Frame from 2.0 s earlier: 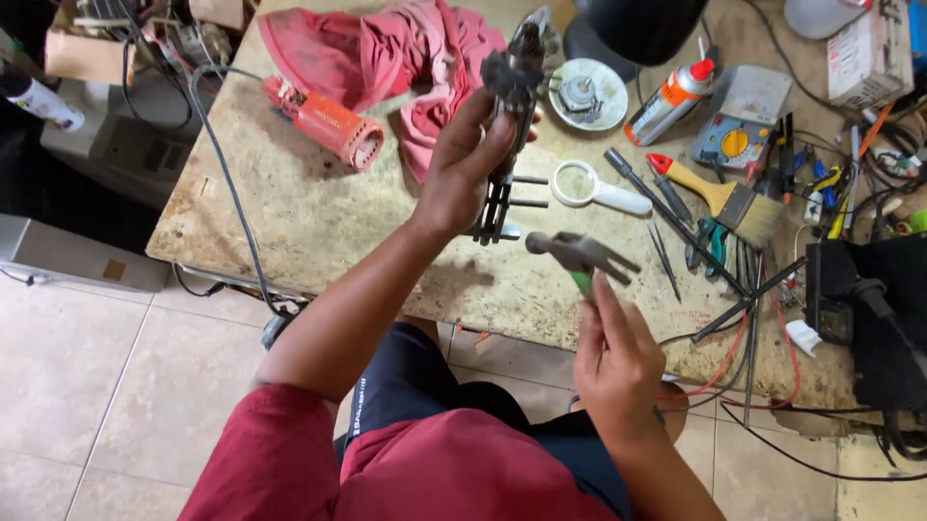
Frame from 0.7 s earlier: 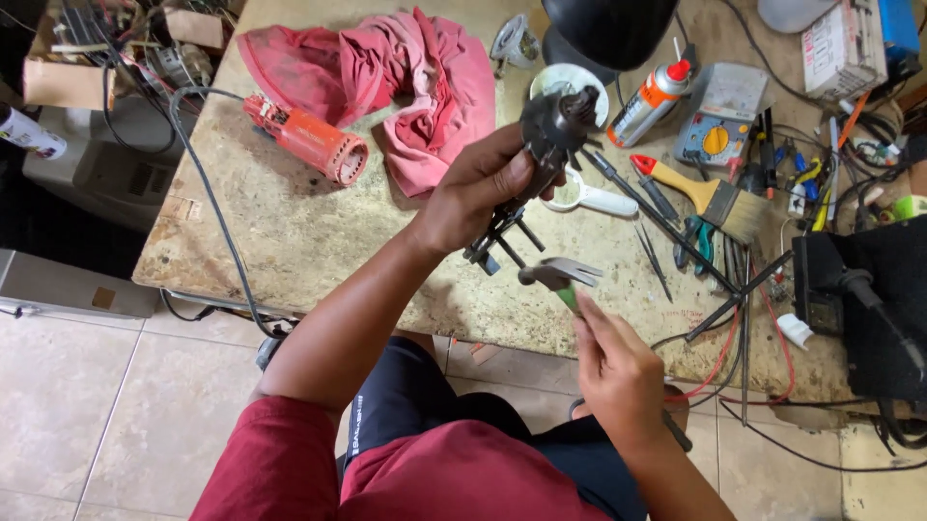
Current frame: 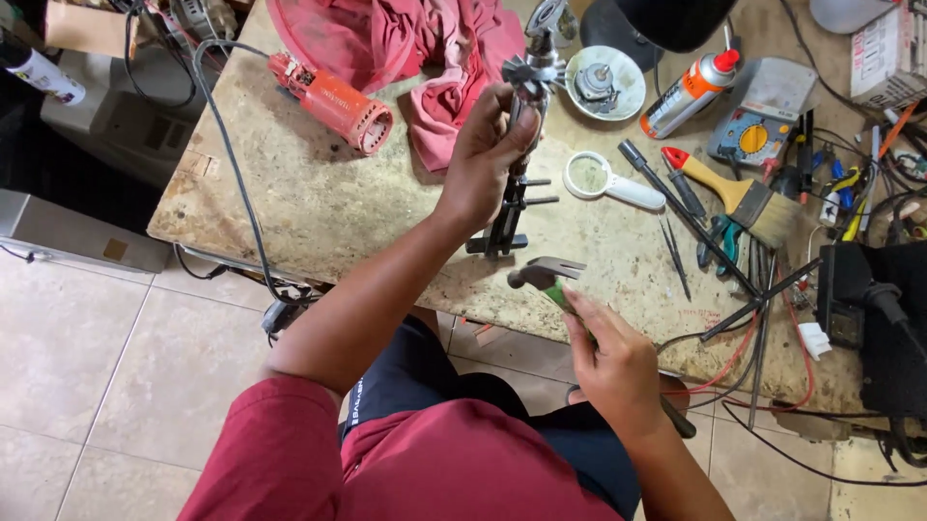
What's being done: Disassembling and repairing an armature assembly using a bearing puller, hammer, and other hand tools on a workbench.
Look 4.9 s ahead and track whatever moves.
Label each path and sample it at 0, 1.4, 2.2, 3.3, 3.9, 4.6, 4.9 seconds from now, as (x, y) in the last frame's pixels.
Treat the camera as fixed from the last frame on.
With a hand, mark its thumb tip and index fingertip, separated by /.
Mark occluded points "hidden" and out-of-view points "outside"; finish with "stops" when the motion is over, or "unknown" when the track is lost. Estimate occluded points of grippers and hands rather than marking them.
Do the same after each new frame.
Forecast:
claw hammer with green and black handle: (568, 307) (564, 299) (616, 283) (620, 296) stops
metal motor armature with fan: (530, 98) (562, 137) (507, 117) (508, 160) (527, 180) (528, 193) (537, 203)
black bearing puller: (505, 221) (515, 233) (536, 252) (536, 277) (544, 303) (564, 315) (571, 322)
left hand: (532, 115)/(528, 104) (591, 162)/(542, 144) (523, 91)/(501, 113) (492, 140)/(518, 146) (505, 161)/(561, 172) (512, 168)/(546, 180) (525, 175)/(553, 187)
right hand: (567, 320)/(565, 288) (571, 321)/(566, 292) (611, 283)/(611, 260) (557, 338)/(544, 366) (548, 368)/(538, 381) (550, 351)/(566, 341) (562, 360)/(570, 347)

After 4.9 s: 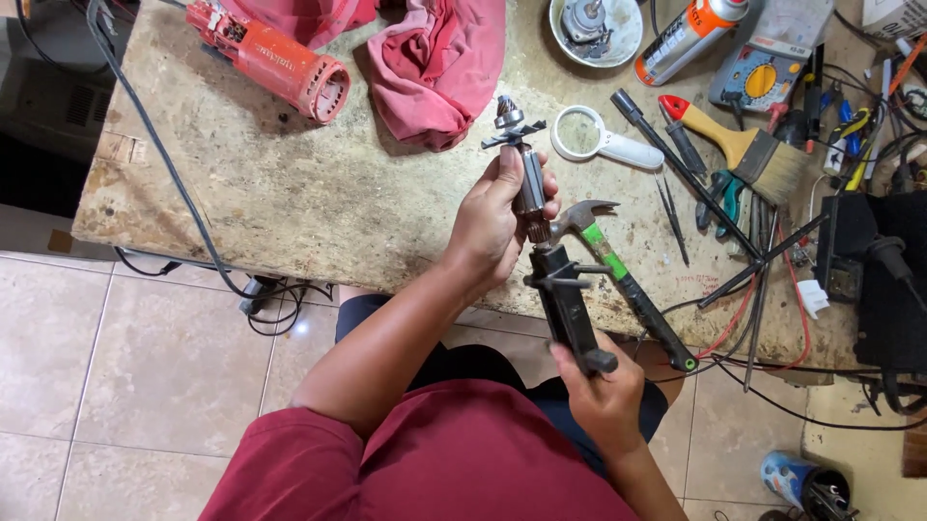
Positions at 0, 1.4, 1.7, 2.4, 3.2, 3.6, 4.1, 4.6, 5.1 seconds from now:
claw hammer with green and black handle: (617, 269) (617, 269) (617, 269) (617, 269) (600, 239) (569, 256) (551, 200) (608, 203) (624, 216)
metal motor armature with fan: (526, 177) (506, 183) (514, 190) (517, 187) (532, 44) (512, 51) (543, 17) (550, 58) (557, 87)
black bearing puller: (568, 308) (564, 318) (559, 318) (551, 303) (467, 211) (483, 185) (487, 184) (499, 202) (509, 219)
left hand: (510, 145)/(543, 157) (552, 157)/(541, 171) (546, 151)/(543, 186) (575, 149)/(550, 197) (571, 88)/(555, 24) (592, 81)/(527, 94) (615, 46)/(550, 92) (621, 66)/(562, 97) (624, 90)/(576, 120)
right hand: (558, 346)/(566, 331) (560, 354)/(561, 348) (565, 356)/(547, 358) (556, 324)/(531, 324) (585, 241)/(597, 223) (552, 259)/(559, 241) (567, 213)/(575, 176) (602, 210)/(610, 173) (619, 217)/(631, 185)

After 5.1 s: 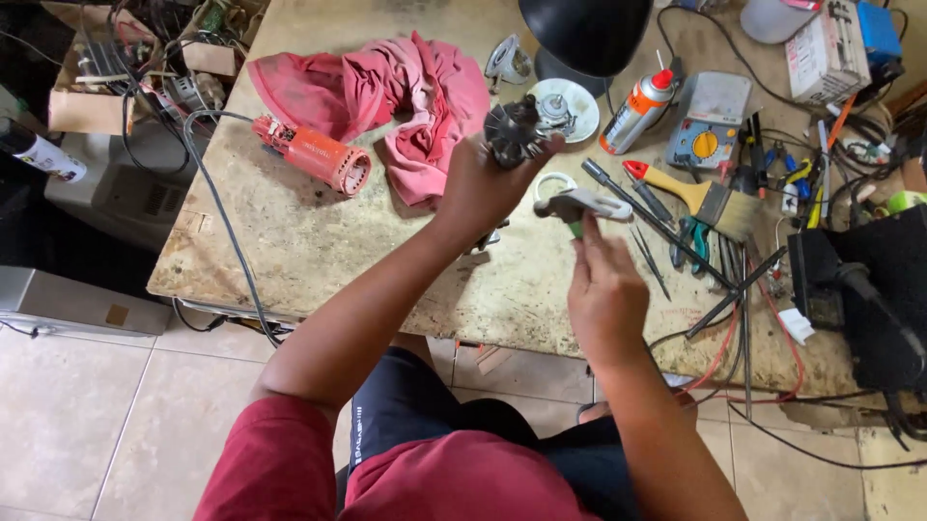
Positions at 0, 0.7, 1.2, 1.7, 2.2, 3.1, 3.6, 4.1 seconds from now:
claw hammer with green and black handle: (581, 236) (560, 248) (571, 257) (568, 268) (562, 257) (650, 247) (702, 236) (655, 247)
metal motor armature with fan: (510, 140) (540, 120) (507, 153) (537, 132) (506, 116) (499, 117) (499, 135) (512, 155)
black bearing puller: (485, 240) (485, 237) (493, 255) (497, 230) (494, 218) (503, 219) (506, 222) (511, 243)
left hand: (556, 138)/(529, 164) (582, 139)/(541, 173) (568, 142)/(544, 169) (564, 159)/(535, 128) (551, 121)/(505, 151) (550, 116)/(531, 145) (557, 145)/(539, 165) (569, 149)/(550, 168)
right hand: (577, 237)/(580, 210) (563, 251)/(562, 228) (570, 255)/(572, 229) (565, 274)/(566, 245) (565, 265)/(565, 237) (647, 249)/(668, 216) (690, 240)/(707, 204) (623, 252)/(627, 235)

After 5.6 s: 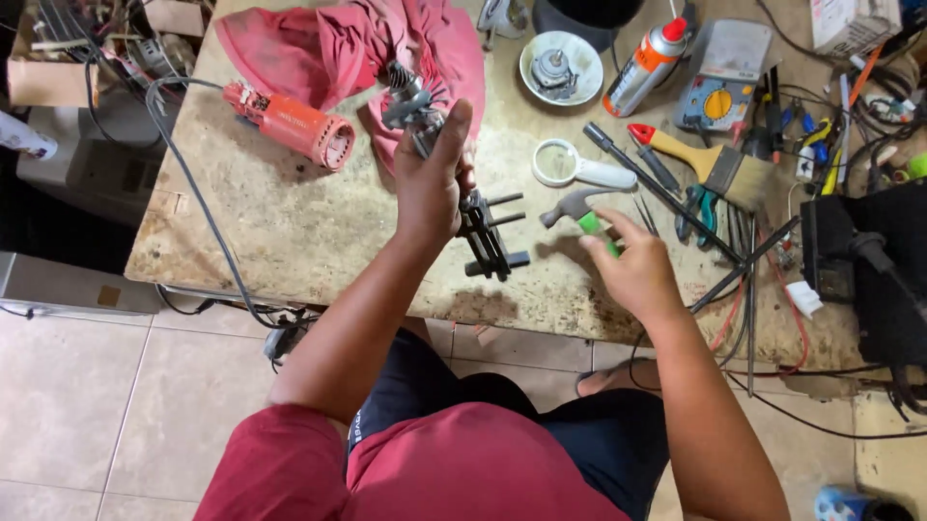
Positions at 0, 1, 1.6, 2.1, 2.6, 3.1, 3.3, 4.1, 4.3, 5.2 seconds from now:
metal motor armature with fan: (426, 133) (452, 160) (462, 183) (471, 193) (470, 191) (462, 193) (458, 189) (461, 175) (477, 187) (492, 207)
black bearing puller: (485, 239) (496, 284) (480, 294) (481, 301) (484, 300) (491, 296) (492, 293) (509, 282) (522, 288) (522, 313)
left hand: (465, 98)/(458, 144) (473, 120)/(479, 164) (486, 162)/(481, 193) (495, 188)/(464, 202) (485, 180)/(462, 201) (476, 178)/(460, 205) (473, 176)/(460, 205) (463, 151)/(448, 190) (486, 174)/(489, 185) (513, 218)/(505, 227)
right hand: (587, 237)/(594, 206) (498, 302)/(495, 269) (494, 352)/(487, 345) (487, 356)/(471, 360) (498, 349)/(480, 363) (514, 345)/(505, 362) (520, 341)/(506, 360) (550, 337)/(529, 359) (559, 338)/(542, 353) (545, 356)/(524, 369)

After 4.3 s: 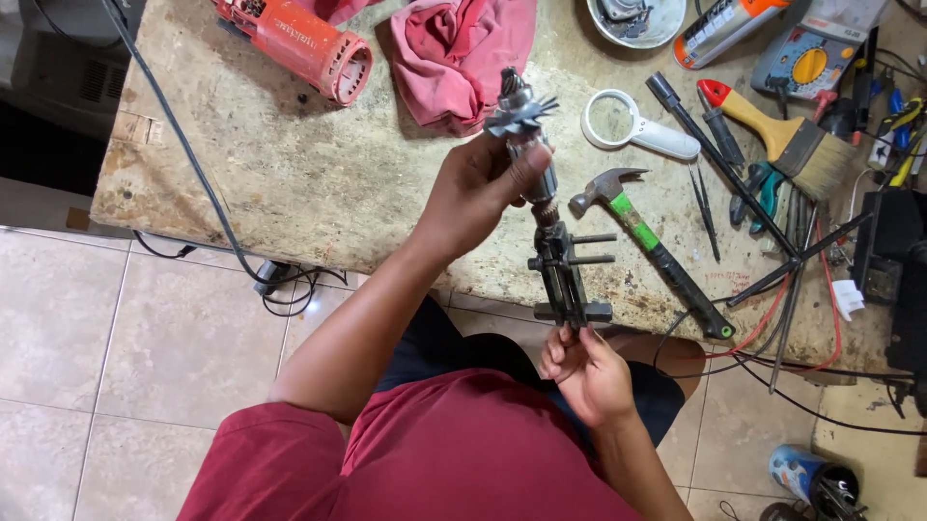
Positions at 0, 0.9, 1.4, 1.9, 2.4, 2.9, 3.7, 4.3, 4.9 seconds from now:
metal motor armature with fan: (532, 162) (552, 193) (592, 269) (587, 264) (516, 167) (515, 167) (483, 170) stops
black bearing puller: (561, 278) (556, 304) (554, 325) (550, 323) (532, 282) (525, 250) (523, 247) (524, 246) (537, 280)
left hand: (550, 150)/(543, 159) (581, 212)/(562, 217) (616, 311)/(588, 276) (611, 297)/(592, 266) (550, 182)/(506, 183) (589, 335)/(560, 319) (605, 311)/(576, 304) (611, 308)/(576, 301) (492, 211)/(516, 195)
right hand: (585, 326)/(566, 341) (565, 340)/(541, 352) (531, 335)/(526, 348) (534, 335)/(526, 334) (538, 342)/(522, 349) (535, 342)/(522, 348) (558, 341)/(553, 338) (556, 339)/(559, 344) (561, 334)/(542, 331)

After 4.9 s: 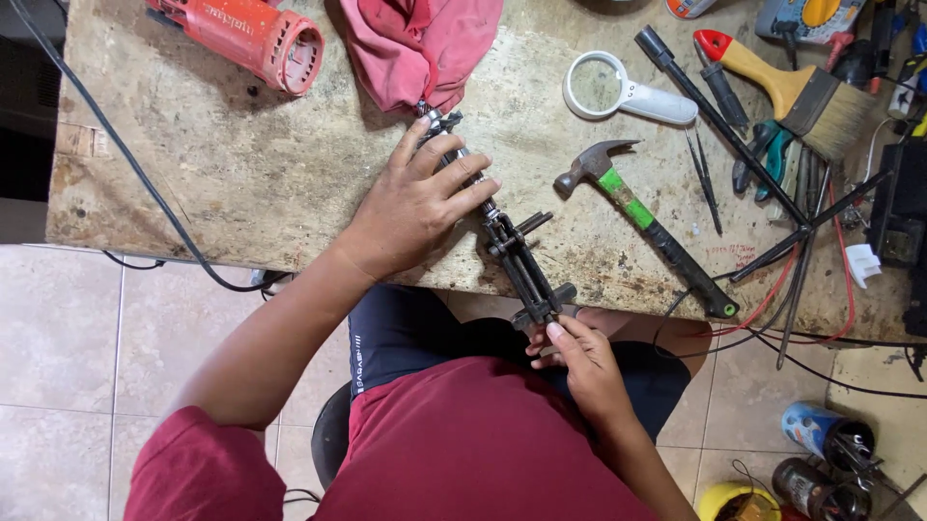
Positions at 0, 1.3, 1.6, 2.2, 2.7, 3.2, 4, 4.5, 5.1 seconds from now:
metal motor armature with fan: (459, 165) (367, 202) (377, 199) (380, 196) (371, 204) (391, 225) (385, 223) (387, 222) (387, 209)
black bearing puller: (526, 272) (479, 175) (472, 167) (467, 168) (468, 172) (473, 174) (475, 173) (477, 171) (475, 156)
left hand: (468, 206)/(491, 189) (399, 209)/(388, 188) (404, 208)/(390, 182) (400, 203)/(390, 185) (396, 220)/(373, 177) (397, 251)/(382, 215) (395, 248)/(379, 210) (396, 248)/(381, 209) (399, 231)/(381, 198)
right hand: (552, 328)/(534, 324) (553, 155)/(552, 145) (489, 185)/(496, 194) (428, 208)/(448, 205) (436, 203)/(446, 208) (446, 214)/(453, 214) (459, 216)/(467, 207) (459, 218)/(469, 211) (461, 197)/(474, 194)

